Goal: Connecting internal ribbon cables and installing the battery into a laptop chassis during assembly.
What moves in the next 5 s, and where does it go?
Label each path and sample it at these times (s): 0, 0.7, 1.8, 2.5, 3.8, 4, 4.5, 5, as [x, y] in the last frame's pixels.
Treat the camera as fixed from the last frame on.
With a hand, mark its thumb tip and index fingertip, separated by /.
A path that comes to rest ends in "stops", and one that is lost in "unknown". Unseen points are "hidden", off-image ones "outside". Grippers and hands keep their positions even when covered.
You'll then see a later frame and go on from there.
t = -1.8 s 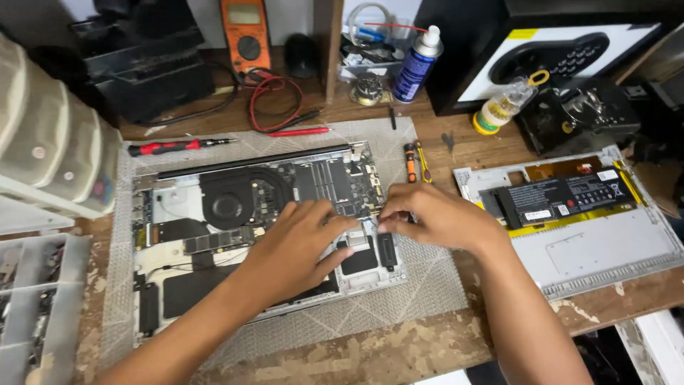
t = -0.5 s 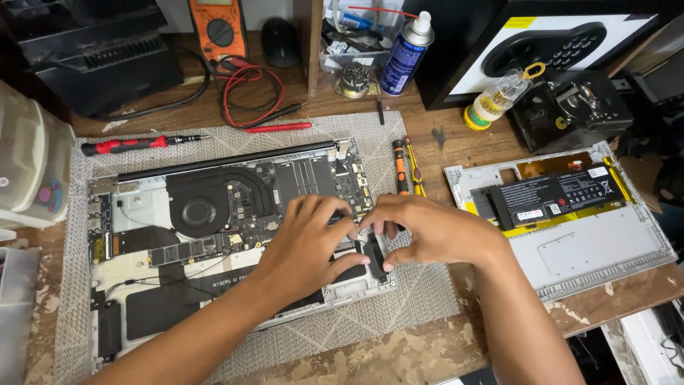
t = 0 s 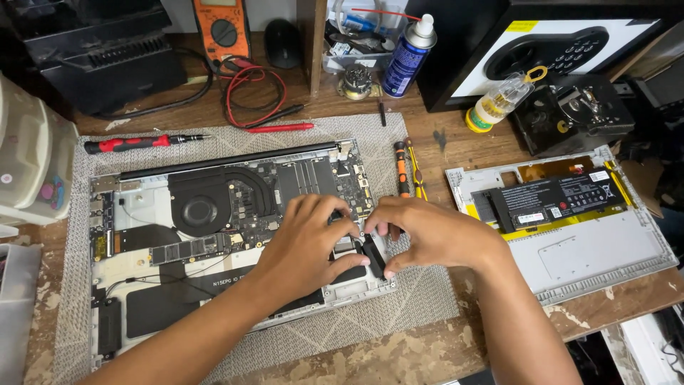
left hand: [364, 262]/[351, 239] [366, 269]/[363, 243] [366, 268]/[366, 244] [367, 262]/[365, 244] [374, 266]/[364, 251] [372, 266]/[365, 247] [325, 307]/[328, 239] [297, 305]/[310, 269]
right hand: [386, 275]/[373, 237] [382, 279]/[370, 236] [385, 280]/[379, 237] [381, 278]/[376, 241] [380, 273]/[375, 237] [379, 274]/[374, 238] [353, 237]/[344, 214] [357, 225]/[354, 218]

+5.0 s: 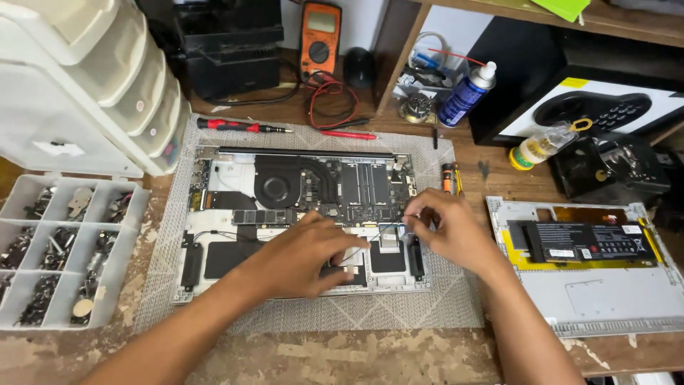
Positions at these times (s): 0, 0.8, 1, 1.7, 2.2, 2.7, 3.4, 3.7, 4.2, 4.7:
wide black ribbon cable: [249, 242] [249, 242] [249, 242] [249, 242] [249, 242] [249, 242] [249, 242] [313, 249] [307, 250] [306, 248]
thin black speaker wire: [374, 237] [373, 233] [372, 235] [372, 236] [373, 248] [375, 234] [360, 231] [326, 227] hidden hidden
left hand: [350, 278]/[365, 250] [308, 198]/[315, 223] [298, 218]/[291, 233] [241, 174]/[252, 199] [217, 159]/[225, 194] [302, 268]/[294, 241] [311, 263]/[308, 244] stops
right hand: [407, 224]/[407, 217] [417, 228]/[403, 223] [418, 233]/[402, 229] [420, 223]/[408, 215] [415, 231]/[406, 233] [418, 224]/[407, 214] [373, 221]/[374, 218] [335, 225]/[333, 227] [340, 231]/[337, 230] [343, 231]/[341, 231]

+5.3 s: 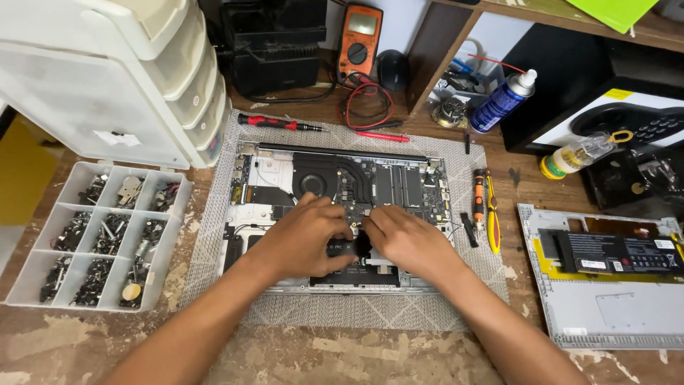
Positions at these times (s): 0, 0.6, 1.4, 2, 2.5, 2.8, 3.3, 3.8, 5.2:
wide black ribbon cable: [340, 247] [340, 248] [340, 248] [339, 248] [339, 249] [339, 248] [329, 248] [329, 248] [357, 246]
thin black speaker wire: hidden hidden [369, 226] [369, 225] [368, 224] [369, 224] [363, 226] [359, 227] [382, 250]
left hand: [349, 260]/[348, 243] [349, 261]/[348, 245] [348, 262]/[348, 243] [347, 262]/[352, 240] [348, 262]/[354, 237] [347, 260]/[354, 236] [298, 202]/[323, 196] [285, 215]/[295, 225] [360, 252]/[363, 238]
right hand: [374, 230]/[374, 228] [377, 229]/[371, 229] [388, 219]/[378, 214] [384, 239]/[376, 233] [386, 228]/[379, 229] [390, 225]/[384, 227] [383, 239]/[379, 231] stops

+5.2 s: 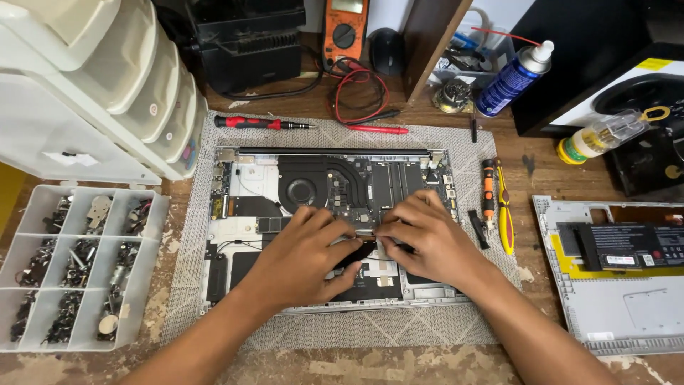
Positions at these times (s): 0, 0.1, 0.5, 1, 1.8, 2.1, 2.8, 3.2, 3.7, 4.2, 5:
left hand: [355, 265]/[358, 248] [357, 263]/[359, 248] [347, 255]/[363, 241] [347, 265]/[356, 247] [354, 259]/[347, 250] [372, 285]/[349, 248] [367, 275]/[353, 246] stops
right hand: [380, 242]/[376, 240] [380, 241]/[376, 239] [377, 238]/[373, 235] [376, 236]/[375, 234] [373, 252]/[379, 258] [373, 252]/[384, 258] [372, 251]/[382, 257] [373, 250]/[373, 251] [373, 249]/[372, 249] [373, 249]/[370, 247] [369, 243]/[369, 234]

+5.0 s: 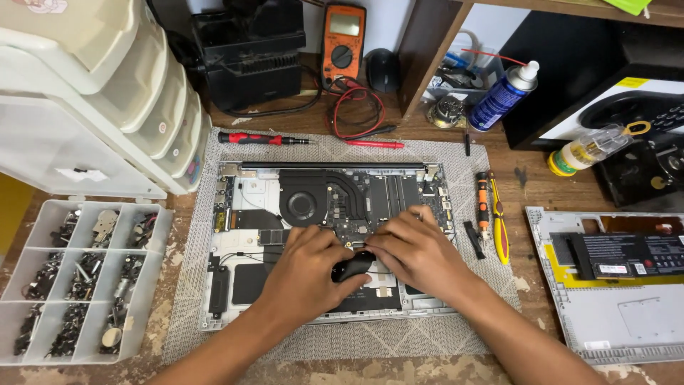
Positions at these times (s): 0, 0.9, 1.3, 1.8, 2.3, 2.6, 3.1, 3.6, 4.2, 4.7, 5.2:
left hand: [368, 283]/[353, 255] [367, 266]/[347, 251] [357, 250]/[358, 244] [355, 245]/[355, 246] [355, 245]/[353, 247] [355, 244]/[353, 246] [354, 243]/[353, 245] [350, 241]/[354, 241] [354, 242]/[350, 245] [354, 253]/[349, 253] [352, 256]/[349, 255]
right hand: [367, 254]/[367, 244] [367, 254]/[365, 243] [380, 252]/[377, 249] [376, 245]/[375, 246] [379, 249]/[377, 246] [379, 251]/[379, 248] [375, 247]/[376, 249] [373, 245]/[373, 249] [375, 247]/[380, 251] [373, 251]/[379, 252] [394, 245]/[381, 245]

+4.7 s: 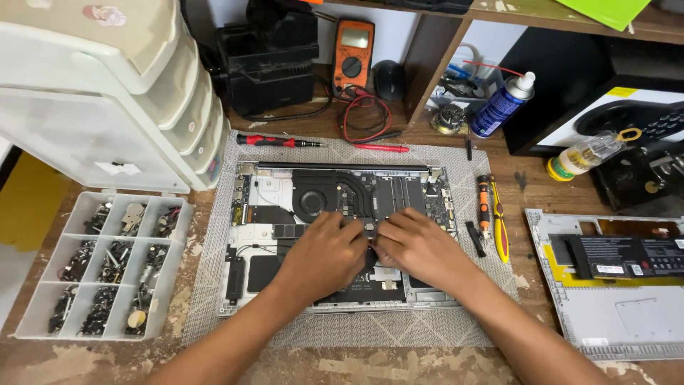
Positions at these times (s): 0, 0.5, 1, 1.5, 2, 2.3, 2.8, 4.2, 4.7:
thin black speaker wire: hidden [400, 261] [400, 261] [424, 237] stops
left hand: [362, 248]/[358, 248] [360, 249]/[358, 249] [359, 270]/[369, 262] [358, 264]/[381, 259] [351, 252]/[370, 215] [362, 258]/[369, 210] [367, 257]/[365, 212] [355, 250]/[364, 234] [352, 246]/[359, 235]
right hand: [380, 246]/[385, 247] [400, 240]/[388, 240] [435, 205]/[431, 206] [456, 240]/[446, 237] [459, 236]/[446, 231] [462, 238]/[449, 235] [457, 234]/[447, 232] [454, 235]/[448, 238] [457, 237]/[453, 238]

